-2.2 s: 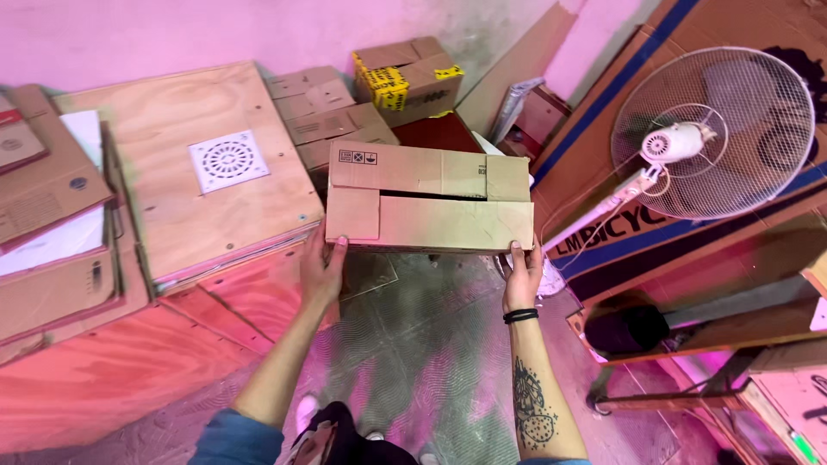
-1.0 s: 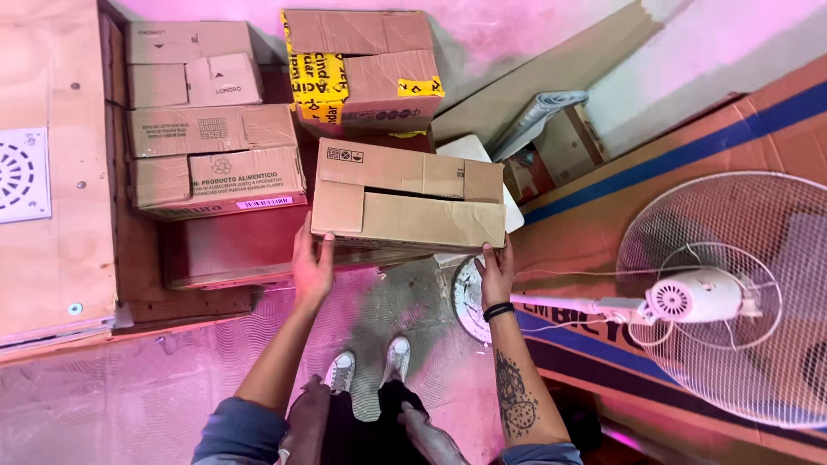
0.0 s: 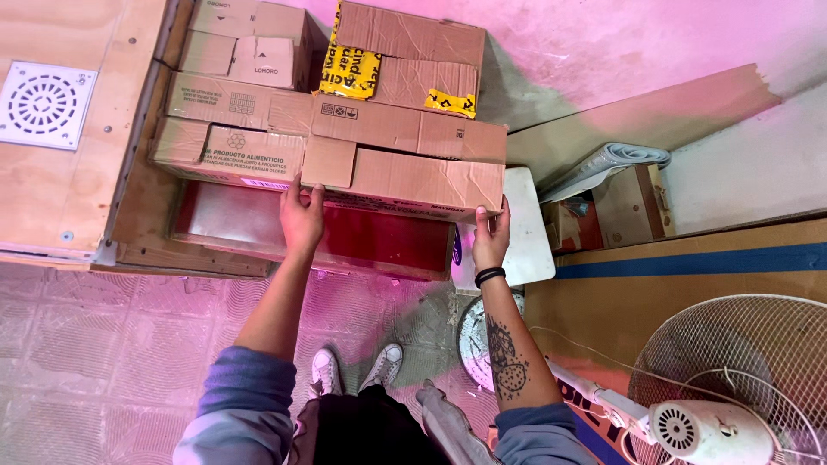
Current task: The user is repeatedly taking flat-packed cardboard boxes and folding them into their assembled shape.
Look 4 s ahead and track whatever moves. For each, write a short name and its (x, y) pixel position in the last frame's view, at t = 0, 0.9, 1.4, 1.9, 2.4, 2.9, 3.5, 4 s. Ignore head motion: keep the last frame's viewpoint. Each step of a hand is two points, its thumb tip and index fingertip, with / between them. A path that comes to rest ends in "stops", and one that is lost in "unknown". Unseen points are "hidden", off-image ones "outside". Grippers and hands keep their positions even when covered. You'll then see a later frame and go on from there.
left hand: (321, 187)/(302, 174) (253, 380)/(250, 369) outside (102, 442)/(105, 433) outside/(0, 429) outside outside outside
right hand: (482, 207)/(508, 194) (404, 341)/(408, 334) unknown

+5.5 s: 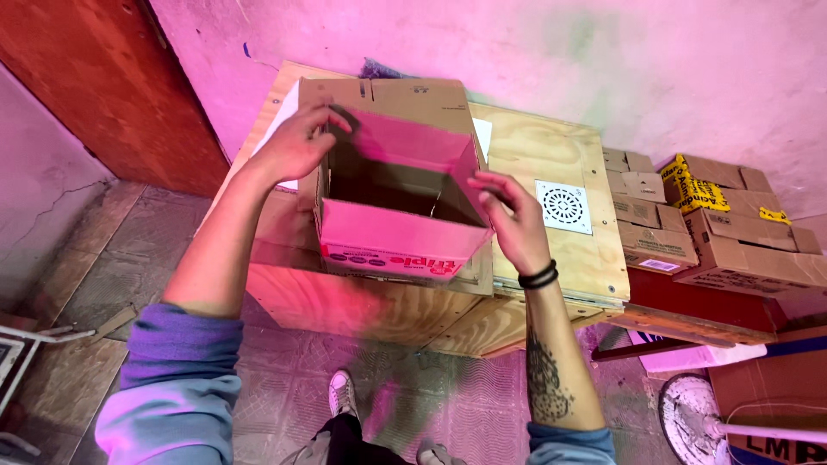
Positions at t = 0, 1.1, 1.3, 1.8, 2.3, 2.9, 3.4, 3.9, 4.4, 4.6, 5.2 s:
small cardboard box with red 'triple' logo: (402, 196) (401, 201) (402, 198) (403, 206) (396, 213) (398, 210) (392, 211) (385, 211) (380, 213) (377, 211) (372, 211)
left hand: (324, 137)/(343, 121) (328, 129)/(358, 122) (346, 153)/(363, 131) (366, 176)/(344, 127) (372, 186)/(348, 184) (446, 235)/(429, 218) (447, 245)/(437, 215) (447, 250)/(445, 228) (444, 246)/(437, 227) (440, 236)/(441, 205) (314, 202)/(300, 185)
right hand: (481, 199)/(471, 176) (450, 241)/(462, 216) (450, 240)/(463, 214) (470, 237)/(475, 227) (468, 230)/(474, 221) (467, 240)/(465, 226) (467, 242)/(462, 225) (462, 237)/(456, 233) (454, 242)/(440, 245) (448, 234)/(448, 234) (437, 229)/(450, 206)

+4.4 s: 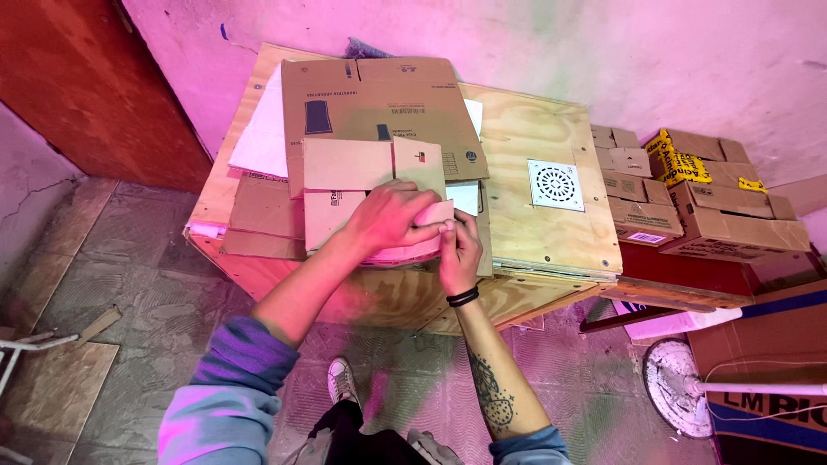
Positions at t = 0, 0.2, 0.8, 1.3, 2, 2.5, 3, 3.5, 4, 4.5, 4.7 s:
small cardboard box with red 'triple' logo: (376, 198) (373, 195) (367, 195) (388, 184) (396, 180) (396, 192) (401, 197) (401, 204) (398, 206) (398, 206) (391, 207)
left hand: (442, 228)/(434, 209) (437, 219)/(437, 187) (306, 188)/(289, 172) (304, 199)/(291, 157) (312, 229)/(317, 198) (309, 184)/(316, 155) (331, 150)/(348, 135) (361, 187)/(347, 151) (385, 208)/(376, 190) (444, 232)/(428, 212) (444, 232)/(426, 208)
right hand: (451, 224)/(436, 228) (444, 216)/(444, 217) (433, 211)/(444, 188) (454, 234)/(473, 185) (460, 230)/(466, 206) (471, 246)/(481, 202) (444, 232)/(493, 207) (444, 234)/(459, 223) (444, 232)/(454, 223) (460, 240)/(463, 228) (458, 242)/(462, 228)

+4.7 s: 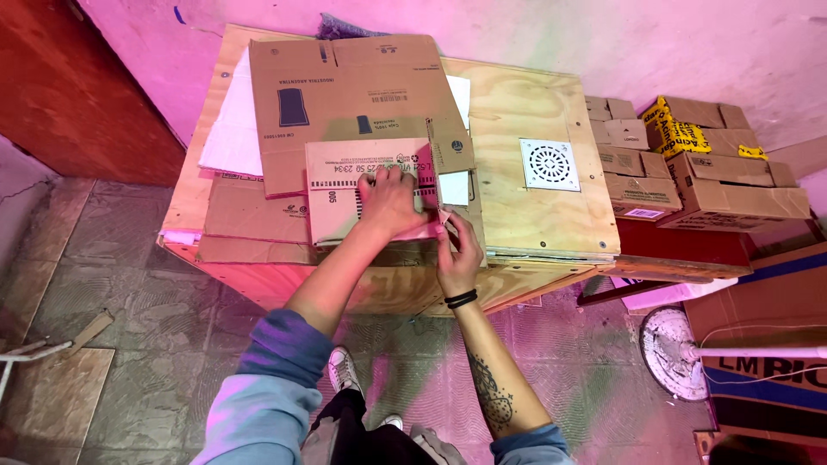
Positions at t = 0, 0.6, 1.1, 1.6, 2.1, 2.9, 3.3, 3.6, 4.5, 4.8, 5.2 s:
small cardboard box with red 'triple' logo: (373, 191) (368, 197) (360, 194) (373, 170) (371, 174) (475, 212) (592, 253) (671, 274) (653, 145) (629, 115) (607, 110)
left hand: (431, 215)/(411, 190) (425, 233)/(423, 213) (426, 236)/(419, 232) (409, 218)/(406, 193) (312, 181)/(301, 164) (406, 247)/(398, 215) (514, 269)/(509, 235) (596, 278)/(593, 247) (599, 171)/(587, 153) (572, 143)/(559, 129) (557, 138)/(543, 128)
right hand: (446, 225)/(449, 210) (439, 220)/(436, 212) (434, 233)/(421, 211) (414, 223)/(420, 223) (420, 202)/(439, 200) (523, 260)/(542, 239) (624, 311)/(645, 296) (685, 337)/(708, 331) (674, 195)/(685, 182) (649, 158)/(658, 145) (623, 151)/(630, 138)

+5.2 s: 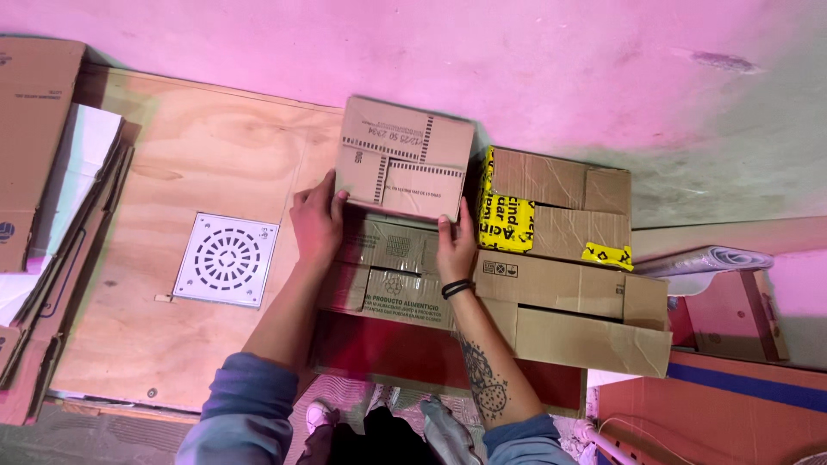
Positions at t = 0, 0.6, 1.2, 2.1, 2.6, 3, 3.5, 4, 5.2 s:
large brown cardboard box with blue print: (32, 149) (32, 149) (32, 149) (32, 149) (32, 149) (1, 136) outside outside outside
left hand: (343, 189)/(331, 170) (351, 190)/(337, 174) (324, 262)/(321, 235) outside outside outside outside outside outside
right hand: (442, 215)/(463, 195) (448, 214)/(465, 190) (411, 268)/(429, 239) (93, 391)/(80, 363) (50, 280)/(38, 252) (74, 250)/(78, 211) (41, 238)/(59, 218) outside outside

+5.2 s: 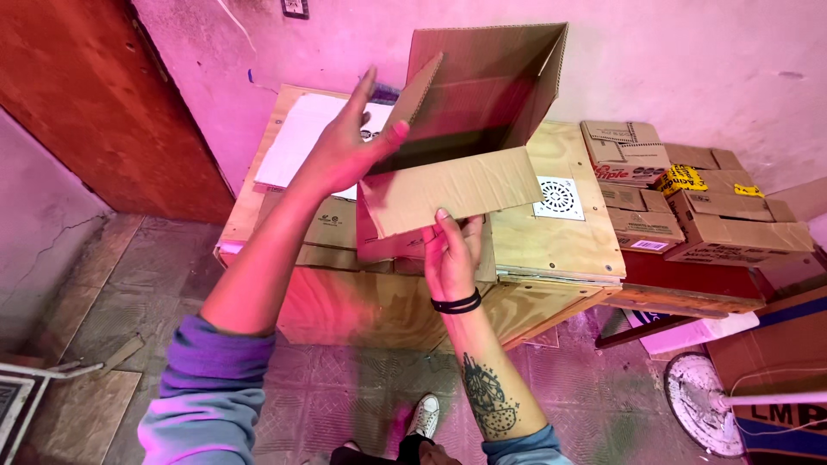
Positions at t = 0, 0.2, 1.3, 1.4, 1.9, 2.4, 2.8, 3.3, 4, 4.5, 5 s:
large brown cardboard box with blue print: (455, 142) (456, 141) (404, 149) (406, 151) (433, 160) (436, 158) (441, 161) (441, 165) (416, 174) (421, 173) (424, 181)
left hand: (407, 127)/(359, 64) (413, 146)/(383, 71) (303, 88)/(309, 88) (298, 89)/(307, 89) (354, 95)/(283, 82) (337, 78)/(293, 44) (332, 110)/(325, 60) (357, 70)/(368, 53) (314, 77)/(331, 48) (381, 128)/(366, 66) (409, 142)/(390, 119)
right hand: (439, 215)/(465, 195) (440, 217)/(463, 198) (507, 193)/(517, 172) (507, 197)/(512, 179) (527, 204)/(517, 197) (525, 201)/(512, 199) (519, 205)/(528, 180) (530, 185)/(559, 132) (500, 165)/(577, 134) (503, 186)/(522, 157) (509, 177)/(532, 153)

